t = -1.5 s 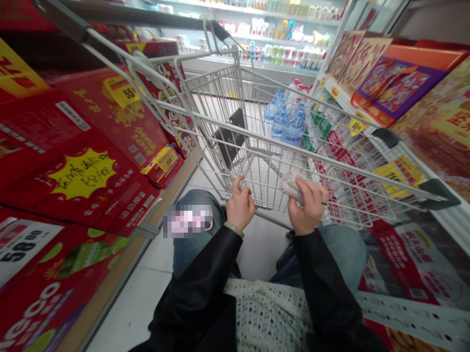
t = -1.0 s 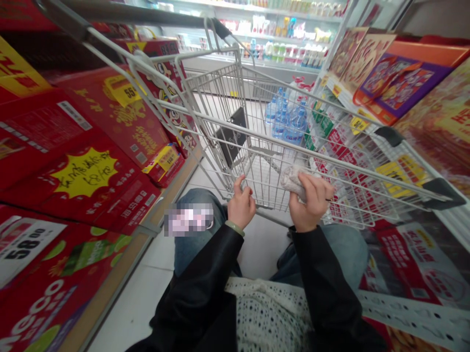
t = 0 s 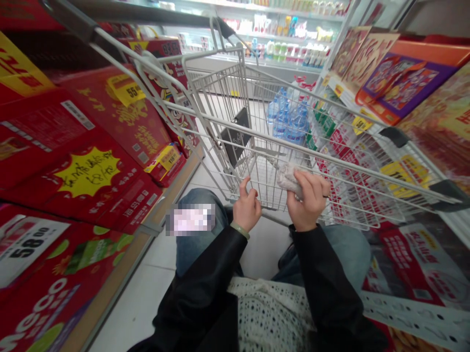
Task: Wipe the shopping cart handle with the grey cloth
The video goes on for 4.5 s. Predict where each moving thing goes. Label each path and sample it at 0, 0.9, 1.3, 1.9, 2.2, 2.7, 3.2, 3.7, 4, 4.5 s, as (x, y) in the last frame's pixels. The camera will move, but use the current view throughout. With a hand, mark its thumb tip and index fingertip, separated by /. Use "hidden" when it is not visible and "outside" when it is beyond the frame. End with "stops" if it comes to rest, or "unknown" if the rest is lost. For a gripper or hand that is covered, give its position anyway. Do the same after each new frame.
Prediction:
grey cloth: (289, 179) (283, 173) (276, 184) (273, 173) (265, 187) (256, 183) (247, 180) (242, 176) (241, 161) (236, 157)
left hand: (255, 200)/(257, 197) (255, 201)/(256, 197) (249, 198)/(252, 193) (236, 193)/(233, 173) stops
right hand: (297, 188)/(293, 175) (291, 186)/(284, 170) (283, 194)/(277, 179) (280, 184)/(274, 169) (272, 193)/(265, 180) (264, 189)/(256, 174) (257, 186)/(247, 171) (252, 182)/(242, 169) (249, 170)/(240, 154) (244, 168)/(234, 152)

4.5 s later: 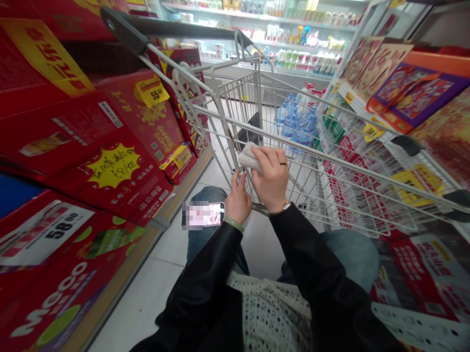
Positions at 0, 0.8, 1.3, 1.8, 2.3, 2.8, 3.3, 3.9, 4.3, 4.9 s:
grey cloth: (251, 157) (275, 173) (283, 172) (286, 196) (291, 208) (285, 206) (284, 176) (285, 175) (285, 176) (287, 183)
left hand: (246, 194)/(244, 174) (244, 196)/(244, 174) (245, 195)/(244, 174) (273, 207)/(275, 196) (295, 220)/(287, 199) (293, 213)/(281, 203) (278, 184)/(283, 168) (277, 184)/(289, 169) (278, 187)/(290, 171) (281, 191)/(291, 177)
right hand: (258, 168)/(250, 152) (280, 185)/(274, 170) (288, 182)/(284, 165) (281, 198)/(292, 193) (296, 209)/(297, 201) (293, 210)/(286, 204) (298, 208)/(313, 199) (302, 205)/(309, 202) stops

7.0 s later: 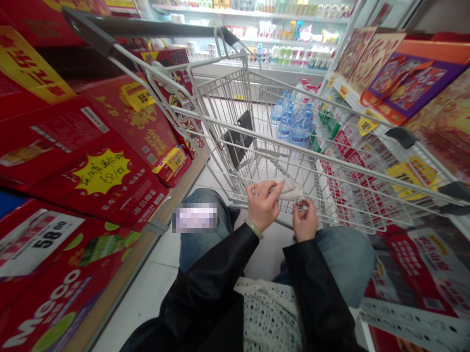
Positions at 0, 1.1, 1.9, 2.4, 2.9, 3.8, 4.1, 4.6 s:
grey cloth: (281, 191) (291, 190) (291, 190) (298, 193) (297, 194) (301, 188) (305, 185) (308, 190)
left hand: (273, 197)/(283, 183) (283, 195)/(294, 182) (284, 195)/(295, 183) (292, 196)/(304, 183) (292, 197)/(303, 185) (293, 195)/(304, 181) (296, 193)/(306, 179) (302, 198)/(311, 183)

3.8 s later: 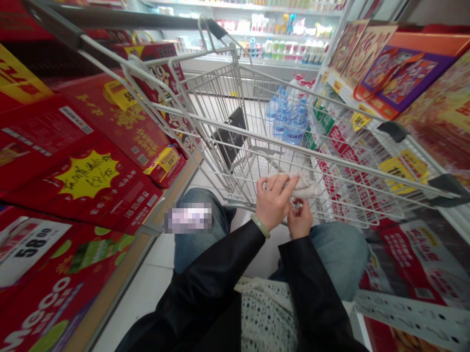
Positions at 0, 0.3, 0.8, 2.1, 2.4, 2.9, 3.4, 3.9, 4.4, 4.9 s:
grey cloth: (293, 186) (297, 183) (300, 188) (286, 167) (280, 162) (269, 164) (258, 163) (248, 156) (234, 150) (207, 140)
left hand: (286, 194)/(296, 179) (288, 191)/(298, 177) (294, 196)/(303, 181) (278, 176)/(294, 158) (272, 175)/(286, 155) (262, 173)/(275, 153) (251, 171)/(260, 151) (239, 169)/(244, 144) (227, 167)/(225, 142) (214, 160)/(201, 137)

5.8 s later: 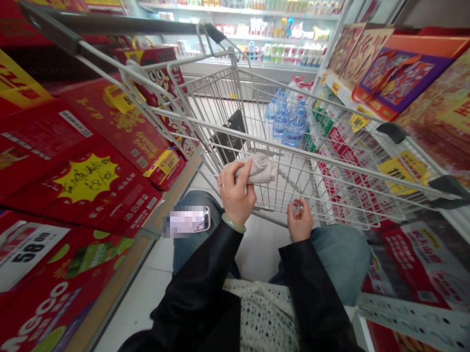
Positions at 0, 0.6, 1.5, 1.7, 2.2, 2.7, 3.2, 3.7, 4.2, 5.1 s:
grey cloth: (254, 170) (259, 182) (280, 207) (277, 210) (274, 207) (267, 207) (261, 206) stops
left hand: (248, 183)/(253, 164) (255, 193)/(263, 176) (273, 210)/(284, 201) (273, 214)/(283, 205) (270, 213)/(280, 204) (261, 212)/(271, 201) (255, 212)/(265, 200) (253, 212)/(263, 200) (252, 211)/(259, 197) (251, 211)/(258, 197)
right hand: (291, 205)/(296, 201) (292, 206)/(296, 201) (304, 209)/(298, 200) stops

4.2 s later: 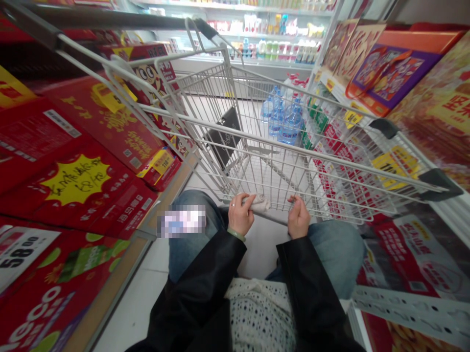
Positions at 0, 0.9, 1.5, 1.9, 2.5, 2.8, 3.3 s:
grey cloth: (254, 203) (254, 203) (253, 203) (254, 202) (264, 206) (274, 203) (284, 204)
left hand: (247, 209)/(254, 195) (246, 209)/(253, 194) (246, 210)/(253, 196) (247, 208)/(255, 194) (258, 212)/(265, 198) (265, 208)/(275, 197) (278, 208)/(286, 198)

